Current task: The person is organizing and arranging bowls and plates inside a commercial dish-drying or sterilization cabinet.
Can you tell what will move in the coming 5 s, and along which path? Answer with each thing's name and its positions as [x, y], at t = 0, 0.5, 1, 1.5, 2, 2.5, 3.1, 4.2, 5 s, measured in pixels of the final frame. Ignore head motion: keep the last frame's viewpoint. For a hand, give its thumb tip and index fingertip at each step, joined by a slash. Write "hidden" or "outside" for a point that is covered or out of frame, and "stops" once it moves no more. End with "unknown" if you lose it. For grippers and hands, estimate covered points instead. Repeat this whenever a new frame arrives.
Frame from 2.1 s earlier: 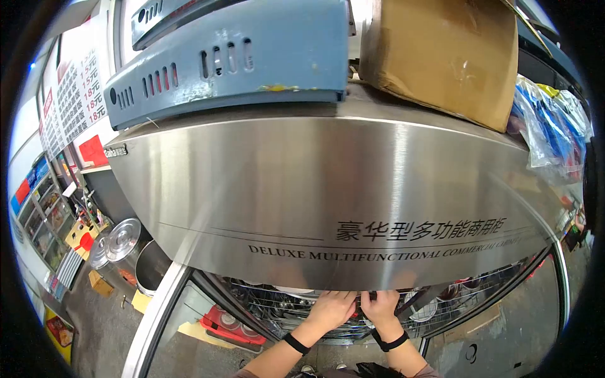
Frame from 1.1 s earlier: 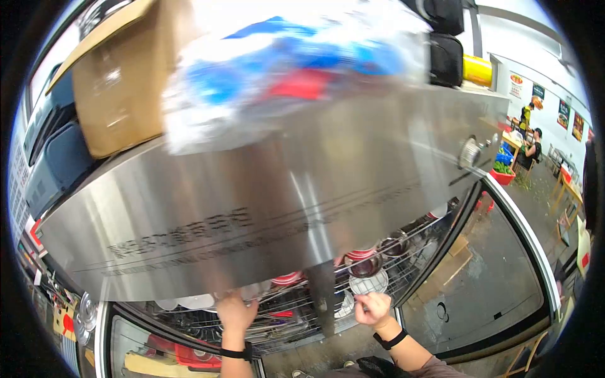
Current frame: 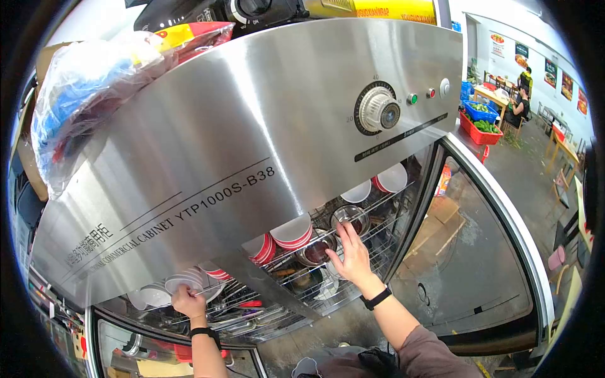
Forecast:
red and white bowl: [290, 230] [290, 230] [290, 230] [290, 230] [290, 230] [290, 230] [286, 238] [390, 178] hidden
right hand: [330, 251]/[340, 224] [330, 243]/[338, 225] [338, 241]/[339, 226] [336, 241]/[339, 226] [339, 241]/[339, 226] [336, 242]/[338, 225] [300, 243]/[294, 236] [384, 189]/[387, 186] [378, 182]/[376, 174]

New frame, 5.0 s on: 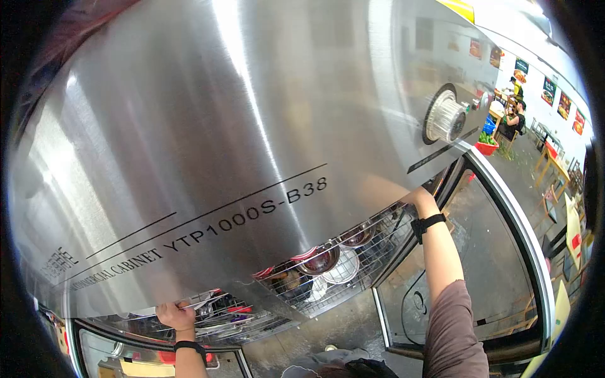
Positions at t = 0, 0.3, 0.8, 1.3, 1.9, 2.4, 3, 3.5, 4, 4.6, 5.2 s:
red and white bowl: [302, 254] [302, 254] [302, 254] [291, 257] [294, 258] [414, 191] hidden hidden hidden [407, 196] [407, 196]
red and white bowl: hidden hidden hidden hidden hidden [301, 253] [301, 253] [301, 253] [301, 253] [296, 259] [321, 246]
right hand: [390, 189]/[388, 180] [393, 188]/[389, 177] [402, 195]/[400, 191] [302, 263]/[301, 258] [310, 262]/[310, 255] [402, 204]/[405, 199] [398, 192]/[401, 196] [392, 190]/[391, 176] [403, 204]/[401, 201] [299, 259]/[296, 253] [331, 253]/[330, 242]

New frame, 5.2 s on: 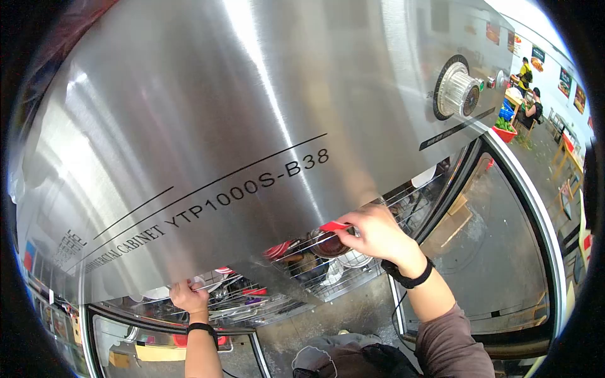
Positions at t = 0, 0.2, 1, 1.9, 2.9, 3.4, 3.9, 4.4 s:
red and white bowl: [334, 226] [386, 199] [420, 179] hidden hidden [427, 174] stops
red and white bowl: hidden hidden hidden hidden hidden [270, 252] [306, 236] [390, 194]
right hand: [344, 234]/[343, 223] [385, 206]/[388, 200] [412, 172]/[417, 171] [418, 178]/[425, 180] [417, 171]/[432, 155] [296, 251]/[281, 245] [300, 239]/[290, 233] [384, 191]/[383, 183]

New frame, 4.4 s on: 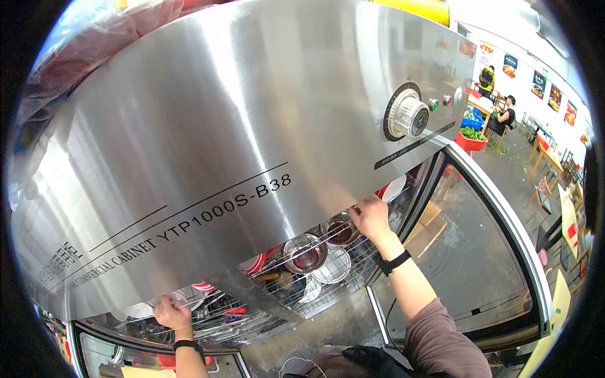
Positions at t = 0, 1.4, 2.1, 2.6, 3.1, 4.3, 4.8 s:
red and white bowl: [354, 209] hidden [371, 194] [371, 194] hidden hidden hidden
right hand: [351, 207]/[350, 200] [316, 211]/[319, 205] [272, 211]/[265, 200] [342, 205]/[342, 201] [341, 205]/[347, 202] [330, 200]/[328, 190] [284, 226]/[281, 214]

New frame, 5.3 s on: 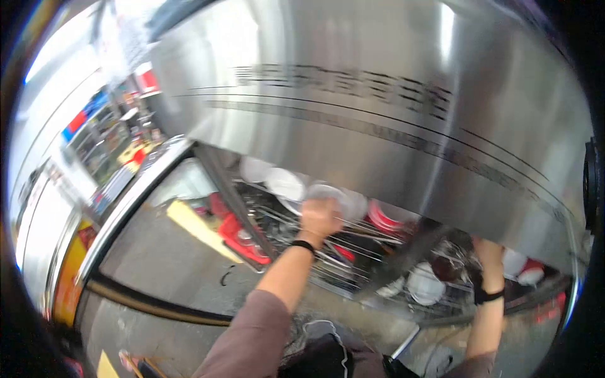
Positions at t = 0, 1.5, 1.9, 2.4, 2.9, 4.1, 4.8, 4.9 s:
right hand: [474, 232]/[481, 220] [501, 267]/[501, 257] [498, 257]/[500, 252] [508, 256]/[513, 244] [464, 237]/[465, 231] [509, 263]/[513, 265] [503, 263]/[505, 255] [505, 257]/[506, 251]

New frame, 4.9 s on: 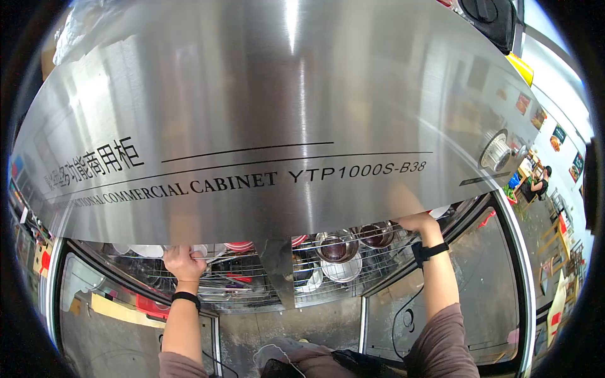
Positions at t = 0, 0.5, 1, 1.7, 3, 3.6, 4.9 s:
red and white bowl: [396, 221] [402, 220] [410, 219] [410, 219] hidden hidden hidden
red and white bowl: [298, 240] [298, 240] [298, 240] [302, 236] hidden hidden [405, 222]
right hand: [391, 214]/[391, 207] [390, 213]/[393, 203] [331, 242]/[322, 227] [316, 233]/[311, 227] [396, 219]/[396, 208] [403, 221]/[403, 216] [407, 220]/[407, 215]

